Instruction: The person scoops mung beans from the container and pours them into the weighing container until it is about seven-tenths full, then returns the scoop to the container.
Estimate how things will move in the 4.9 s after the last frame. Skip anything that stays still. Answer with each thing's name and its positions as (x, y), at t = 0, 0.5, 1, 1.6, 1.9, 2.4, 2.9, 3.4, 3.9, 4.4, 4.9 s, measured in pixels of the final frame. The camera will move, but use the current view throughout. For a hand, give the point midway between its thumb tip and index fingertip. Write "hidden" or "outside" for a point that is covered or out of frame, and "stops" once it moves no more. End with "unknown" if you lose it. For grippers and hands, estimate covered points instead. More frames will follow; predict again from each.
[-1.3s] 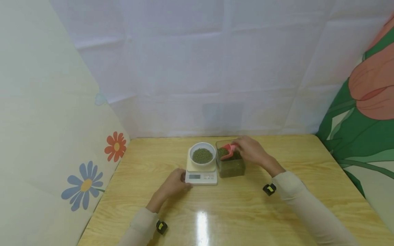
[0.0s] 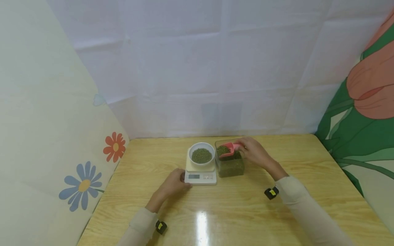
pink plastic scoop: (230, 148) (230, 147) (231, 146) (232, 145) (232, 144) (231, 142) (226, 141) (222, 142) (220, 142) (218, 143) (216, 143)
right hand: (238, 146) (239, 145) (241, 144) (243, 144) (244, 142) (243, 141) (238, 140) (233, 141) (231, 141) (228, 141) (225, 142)

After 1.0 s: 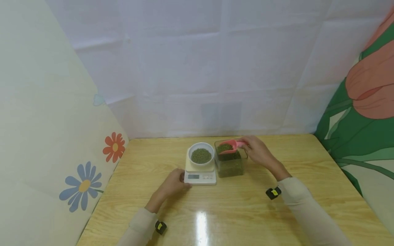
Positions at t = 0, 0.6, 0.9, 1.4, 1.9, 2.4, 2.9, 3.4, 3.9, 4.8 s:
pink plastic scoop: (230, 146) (231, 145) (232, 144) (230, 142) (225, 141) (221, 142) (219, 142) (217, 143) stops
right hand: (241, 144) (243, 144) (243, 143) (242, 141) (237, 140) (233, 141) (230, 141) (227, 142) (225, 143) (223, 143)

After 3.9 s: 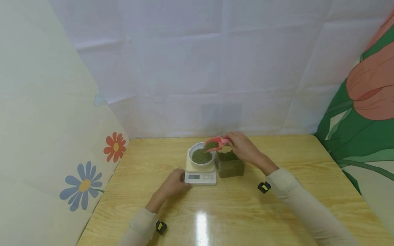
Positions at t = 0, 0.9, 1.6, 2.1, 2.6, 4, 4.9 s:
pink plastic scoop: (216, 143) (215, 144) (215, 144) (215, 144) (215, 143) (225, 141) (233, 144)
right hand: (225, 143) (223, 143) (223, 143) (223, 143) (224, 142) (236, 139) (243, 142)

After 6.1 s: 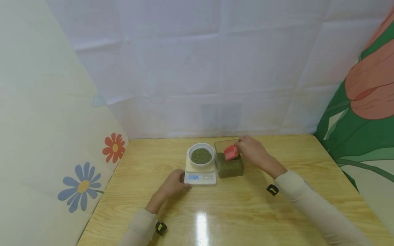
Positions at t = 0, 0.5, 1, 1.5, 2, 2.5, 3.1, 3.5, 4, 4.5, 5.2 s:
right hand: (240, 151) (238, 151) (234, 151) (232, 149) (232, 149) (233, 148) (234, 147) (235, 147) (236, 147) (238, 145) (241, 143)

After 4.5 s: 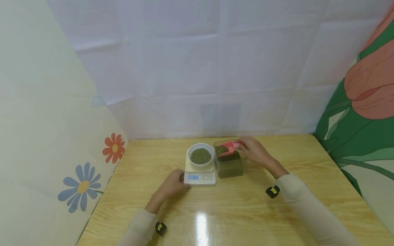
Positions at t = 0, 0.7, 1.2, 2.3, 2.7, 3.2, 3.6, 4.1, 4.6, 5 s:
pink plastic scoop: (228, 148) (229, 146) (230, 144) (221, 141) (218, 142) stops
right hand: (238, 145) (240, 143) (241, 142) (231, 140) (229, 141) (226, 141) stops

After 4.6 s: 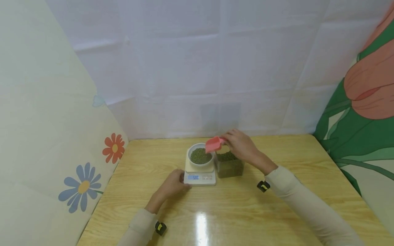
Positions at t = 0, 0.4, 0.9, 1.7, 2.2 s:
pink plastic scoop: (214, 143) (215, 143) (217, 142) (225, 142) (230, 145)
right hand: (223, 142) (224, 142) (227, 141) (236, 140) (240, 144)

